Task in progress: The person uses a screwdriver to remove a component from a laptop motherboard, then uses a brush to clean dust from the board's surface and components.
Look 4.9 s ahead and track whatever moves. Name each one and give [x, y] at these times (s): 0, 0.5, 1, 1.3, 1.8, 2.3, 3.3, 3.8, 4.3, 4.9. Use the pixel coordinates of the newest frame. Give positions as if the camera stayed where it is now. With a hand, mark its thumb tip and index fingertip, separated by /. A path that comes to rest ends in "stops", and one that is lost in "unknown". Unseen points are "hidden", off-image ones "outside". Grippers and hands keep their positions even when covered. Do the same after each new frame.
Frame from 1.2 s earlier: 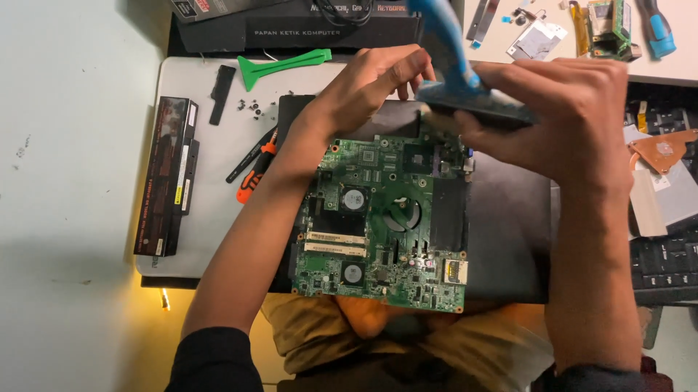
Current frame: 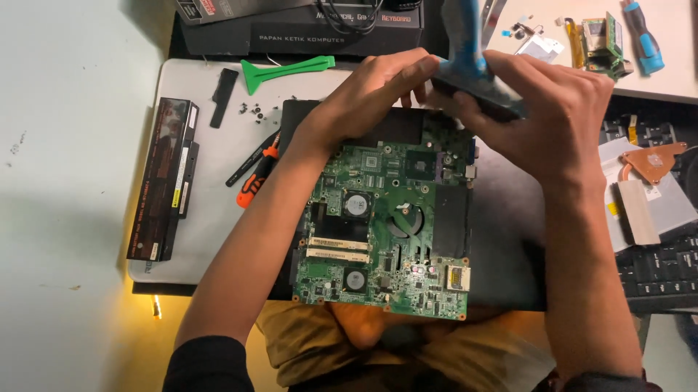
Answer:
left hand: [433, 60]/[421, 102] [431, 60]/[426, 101] [433, 62]/[427, 101] [432, 61]/[422, 103] [436, 64]/[424, 105] [437, 69]/[417, 105] [435, 71]/[424, 107] [436, 72]/[426, 107] [434, 73]/[421, 105] [439, 77]/[419, 107]
right hand: [461, 92]/[476, 65] [457, 107]/[478, 79] [462, 106]/[479, 75] [466, 113]/[479, 73] [468, 106]/[482, 70] [462, 115]/[470, 72] [468, 109]/[479, 69] [462, 112]/[474, 78] [463, 92]/[481, 61] [474, 104]/[499, 77]

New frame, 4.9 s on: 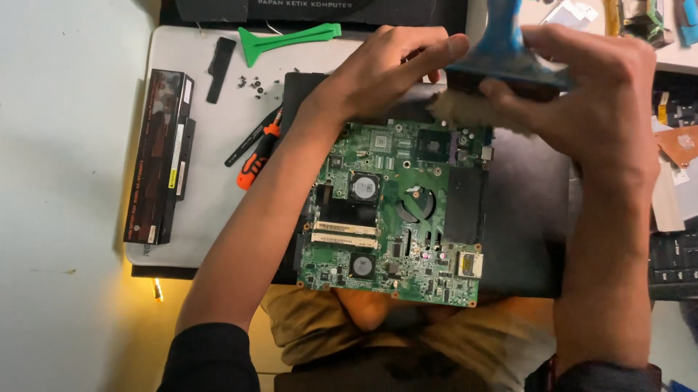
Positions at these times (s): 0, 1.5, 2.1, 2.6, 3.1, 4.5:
left hand: [462, 43]/[435, 79] [461, 43]/[441, 79] [458, 37]/[443, 77] [440, 35]/[439, 67] [410, 7]/[435, 40] unknown
right hand: [494, 76]/[524, 45] [507, 84]/[538, 39] [516, 92]/[543, 50] [479, 172]/[513, 158] [479, 213]/[519, 194] [405, 129]/[425, 97]

